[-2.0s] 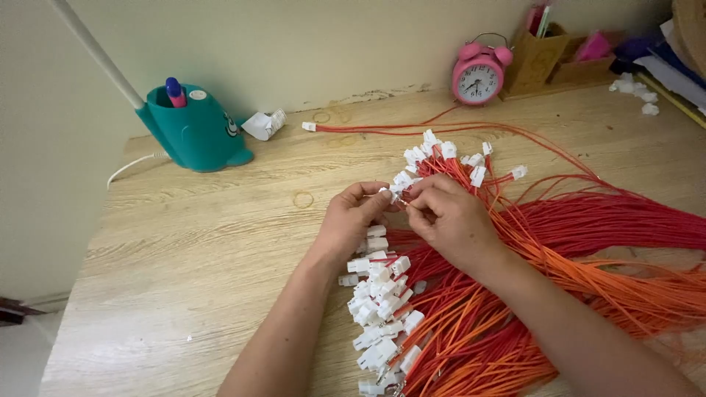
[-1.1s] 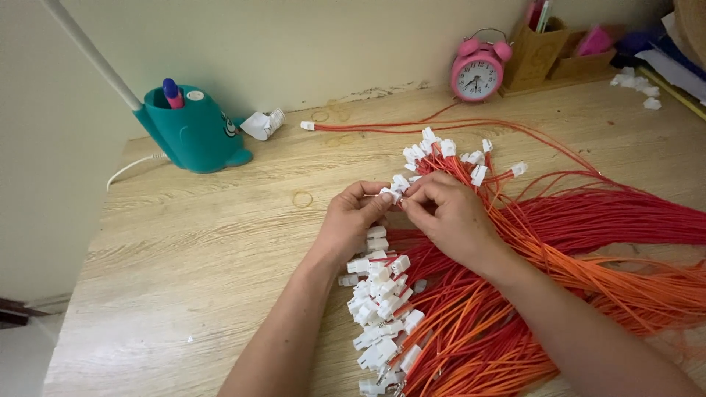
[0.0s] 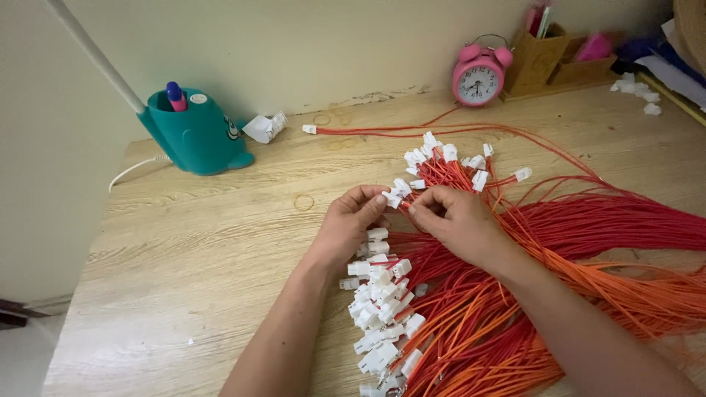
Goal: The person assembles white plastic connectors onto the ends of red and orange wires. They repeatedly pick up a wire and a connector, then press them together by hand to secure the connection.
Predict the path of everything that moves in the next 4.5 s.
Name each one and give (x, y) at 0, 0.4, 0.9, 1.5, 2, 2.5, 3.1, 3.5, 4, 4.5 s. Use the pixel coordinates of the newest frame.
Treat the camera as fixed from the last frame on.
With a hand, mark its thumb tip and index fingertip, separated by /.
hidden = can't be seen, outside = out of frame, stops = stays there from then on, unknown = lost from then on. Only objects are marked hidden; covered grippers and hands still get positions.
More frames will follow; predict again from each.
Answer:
left hand: (384, 201)/(388, 195) (388, 200)/(388, 196) (386, 199)/(388, 194) (391, 200)/(393, 195) (381, 194)/(383, 180) (375, 189)/(380, 182) (391, 204)/(393, 192) stops
right hand: (415, 213)/(413, 215) (413, 209)/(416, 214) (415, 211)/(415, 217) (414, 203)/(403, 197) (402, 240)/(401, 240) (413, 223)/(409, 225) (414, 216)/(412, 222) (438, 204)/(417, 195) (441, 256)/(428, 248) (450, 317)/(448, 320)

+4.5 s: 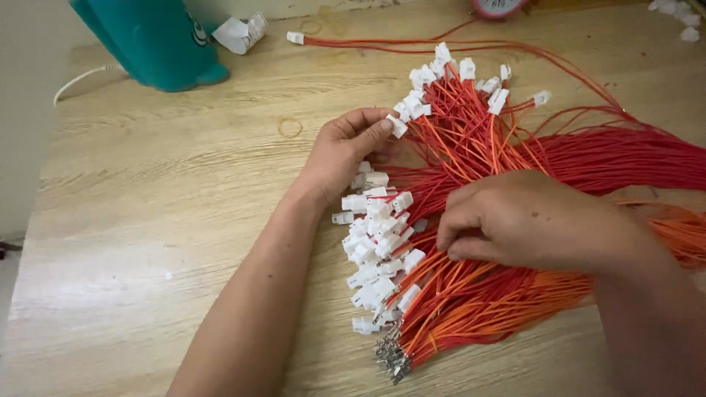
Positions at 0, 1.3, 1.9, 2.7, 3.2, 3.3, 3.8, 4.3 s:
red and orange wire pair: (435, 260) (412, 138) (417, 135) (420, 137) (417, 134) (416, 137) (419, 137) (418, 124)
right hand: (453, 255)/(449, 259) (423, 148)/(418, 154) (429, 144)/(424, 162) (427, 136)/(424, 159) (427, 134)/(419, 155) (426, 133)/(418, 152) (428, 131)/(421, 151) (410, 151)/(390, 144)

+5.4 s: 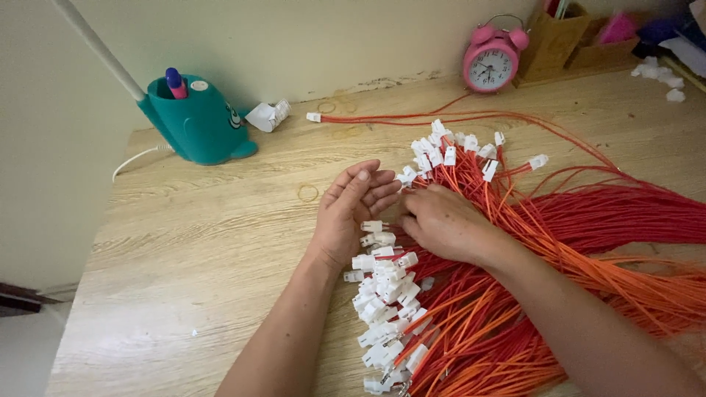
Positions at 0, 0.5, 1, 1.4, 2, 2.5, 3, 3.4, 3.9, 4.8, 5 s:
red and orange wire pair: hidden hidden (412, 322) (412, 322) (418, 323) (412, 208) (410, 201) (416, 197) stops
left hand: (364, 174)/(375, 163) (382, 182)/(386, 173) (392, 193)/(394, 180) (391, 195)/(396, 181) (393, 194)/(396, 184) (392, 194)/(393, 181) (396, 195)/(396, 183) (393, 196)/(394, 182) (392, 198)/(395, 184) (397, 202)/(403, 190) (401, 205)/(406, 192)
right hand: (402, 223)/(413, 223) (417, 201)/(416, 200) (419, 200)/(413, 199) (420, 316)/(418, 315) (421, 329)/(426, 320) (420, 215)/(416, 221) (416, 212)/(416, 210) (425, 204)/(425, 208) (429, 207)/(429, 208) (425, 208)/(425, 211) (423, 209)/(421, 210)

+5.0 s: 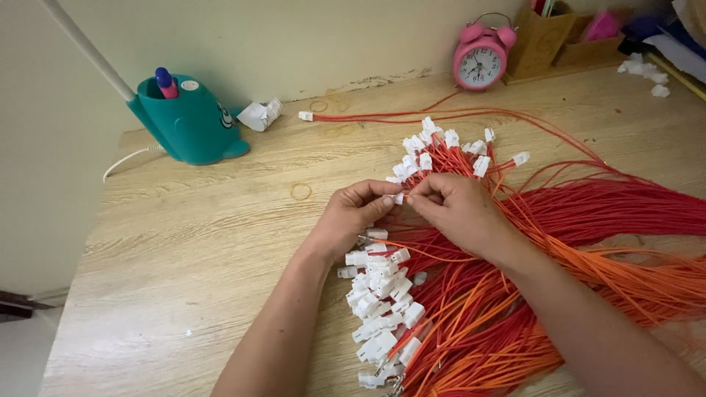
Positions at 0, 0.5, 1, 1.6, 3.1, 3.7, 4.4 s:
red and orange wire pair: hidden hidden hidden hidden (382, 236) (397, 190) (400, 198)
left hand: (393, 202)/(397, 189) (372, 179)/(383, 165) (360, 172)/(389, 162) (350, 167)/(390, 162) (382, 183)/(388, 176) stops
right hand: (414, 205)/(413, 206) (408, 208)/(398, 204) (387, 228)/(407, 233) (380, 226)/(377, 224) (385, 245)/(388, 234) (408, 196)/(405, 205) (413, 202)/(413, 222)

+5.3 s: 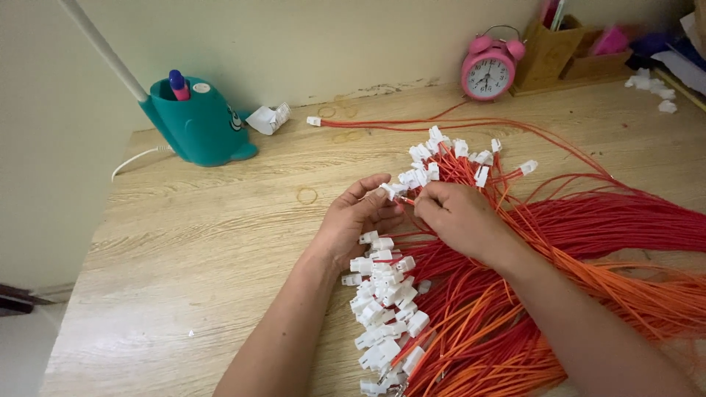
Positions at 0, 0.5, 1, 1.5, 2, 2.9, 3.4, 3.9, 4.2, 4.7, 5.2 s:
left hand: (384, 193)/(388, 180) (383, 193)/(385, 180) (384, 194)/(387, 184) (391, 196)/(391, 184) (395, 201)/(395, 189) (393, 201)/(391, 188) (385, 197)/(386, 190) (401, 205)/(399, 192) (392, 199)/(391, 188) (374, 184)/(389, 175) (378, 192)/(382, 183)
right hand: (423, 205)/(420, 220) (418, 206)/(415, 218) (417, 207)/(418, 212) (417, 205)/(415, 213) (419, 208)/(417, 214) (415, 203)/(415, 208) (414, 205)/(417, 206) (415, 208)/(416, 218) (417, 200)/(417, 194) (410, 224)/(404, 215) (413, 210)/(414, 209)

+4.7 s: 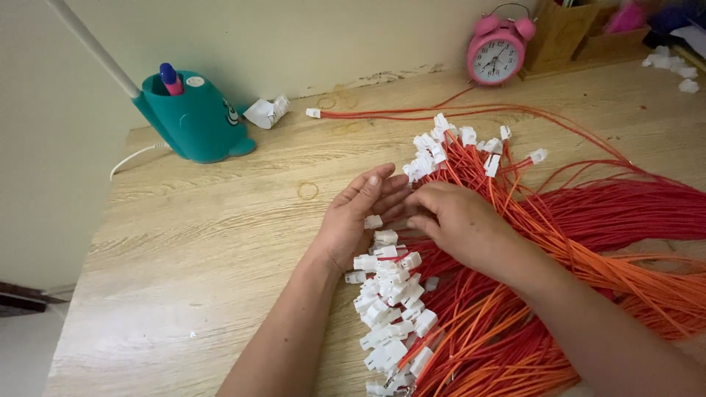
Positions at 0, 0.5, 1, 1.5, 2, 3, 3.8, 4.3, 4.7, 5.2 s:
red and orange wire pair: hidden hidden (419, 344) (419, 344) (420, 345) (410, 289) (411, 198) stops
left hand: (376, 177)/(392, 167) (380, 185)/(385, 175) (383, 190)/(385, 173) (387, 191)/(390, 175) (388, 192)/(391, 174) (391, 196)/(392, 179) (387, 189)/(391, 175) (385, 188)/(389, 176) (389, 191)/(392, 178) (391, 191)/(396, 179)
right hand: (415, 218)/(409, 208) (418, 204)/(419, 202) (431, 199)/(423, 190) (456, 295)/(449, 307) (442, 342)/(456, 332) (418, 296)/(416, 299) (420, 199)/(423, 210) (426, 205)/(426, 210) stops

